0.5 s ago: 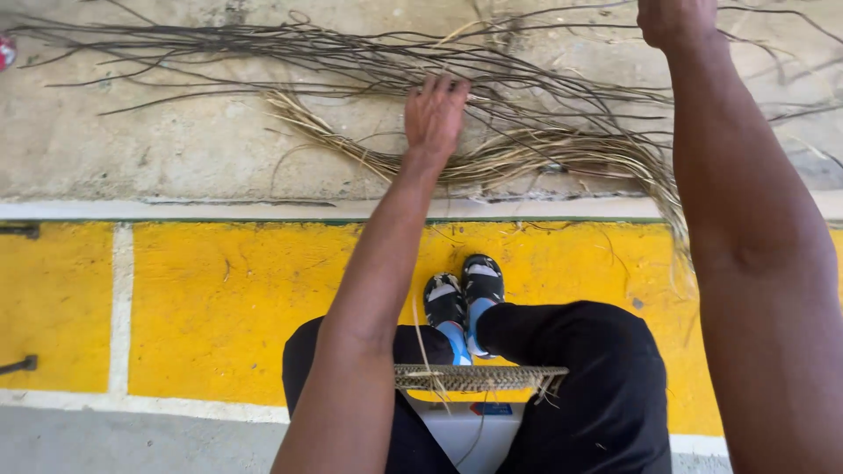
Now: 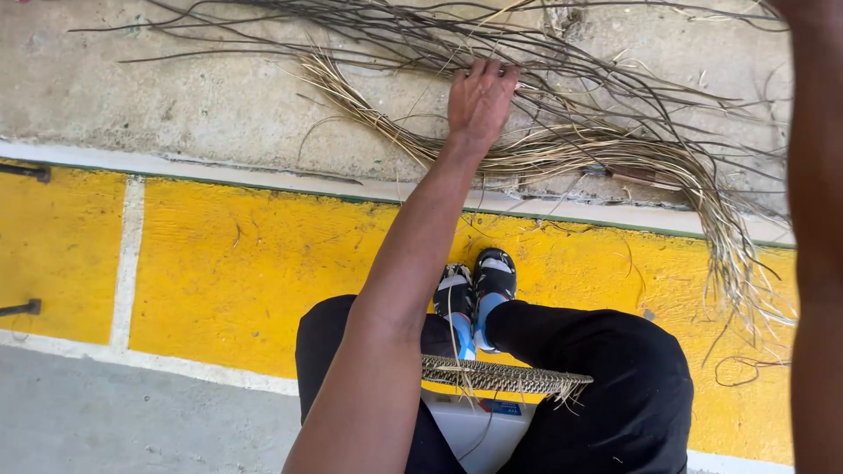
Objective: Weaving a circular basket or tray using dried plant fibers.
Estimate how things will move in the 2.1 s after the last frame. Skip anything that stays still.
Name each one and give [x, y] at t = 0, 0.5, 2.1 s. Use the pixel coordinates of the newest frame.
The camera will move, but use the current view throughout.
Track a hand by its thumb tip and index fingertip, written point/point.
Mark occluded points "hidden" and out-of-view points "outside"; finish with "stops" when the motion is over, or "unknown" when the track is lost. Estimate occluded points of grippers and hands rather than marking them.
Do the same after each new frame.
left hand: [500, 91]/[513, 65] [495, 82]/[499, 65] [499, 20]/[488, 25]

